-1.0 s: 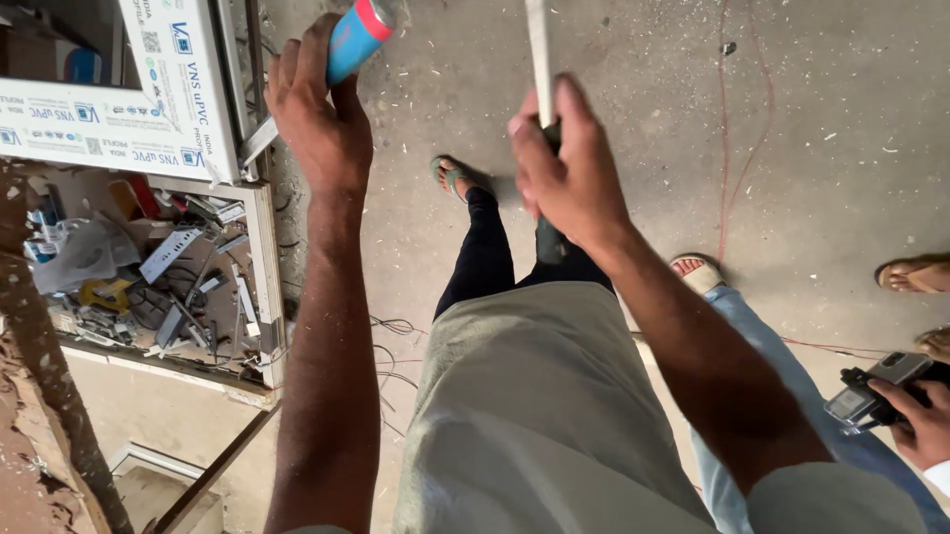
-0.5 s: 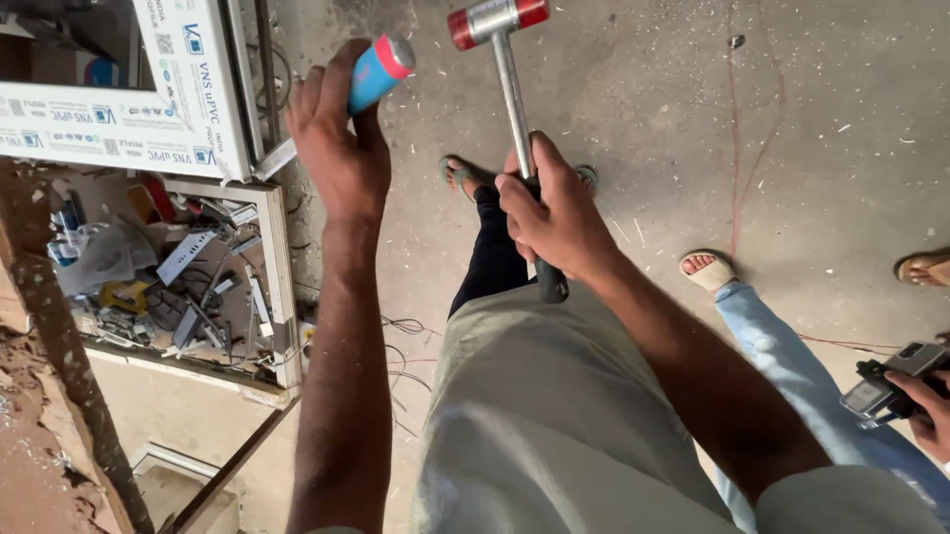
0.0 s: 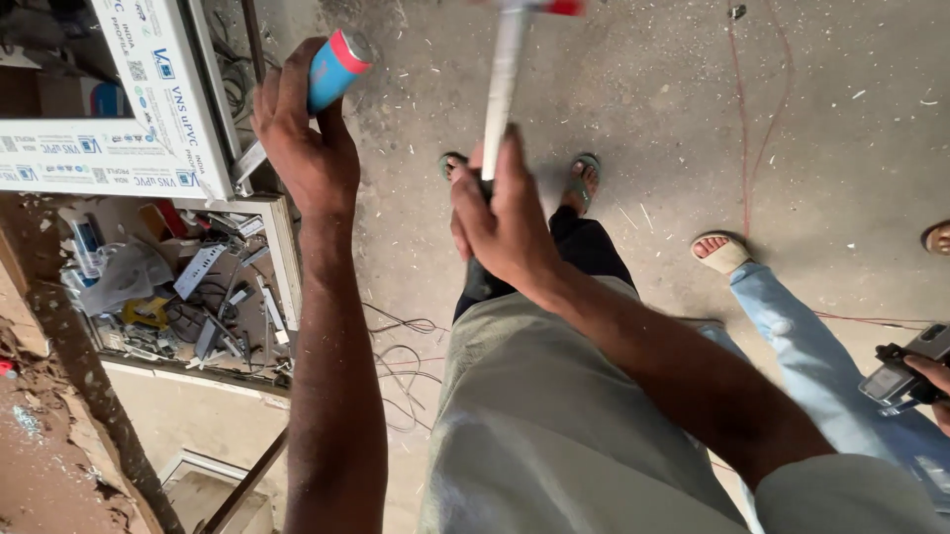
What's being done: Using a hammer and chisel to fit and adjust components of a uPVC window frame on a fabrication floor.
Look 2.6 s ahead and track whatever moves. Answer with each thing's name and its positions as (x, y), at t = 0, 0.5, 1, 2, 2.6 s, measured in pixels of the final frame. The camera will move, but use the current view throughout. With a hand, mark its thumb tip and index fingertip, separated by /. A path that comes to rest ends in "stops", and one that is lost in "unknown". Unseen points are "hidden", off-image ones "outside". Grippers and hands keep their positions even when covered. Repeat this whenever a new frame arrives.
chisel with blue and red handle: (318, 89) (329, 86) (328, 85) (297, 102) (307, 103)
red-tipped mallet with metal shaft: (493, 136) (489, 148) (484, 108) (469, 132) (460, 126)
left hand: (322, 80)/(314, 42) (330, 82)/(319, 27) (330, 72)/(319, 24) (316, 87)/(290, 47) (321, 104)/(300, 63)
right hand: (465, 171)/(482, 162) (482, 203)/(490, 189) (460, 159)/(475, 147) (468, 194)/(471, 184) (449, 171)/(465, 164)

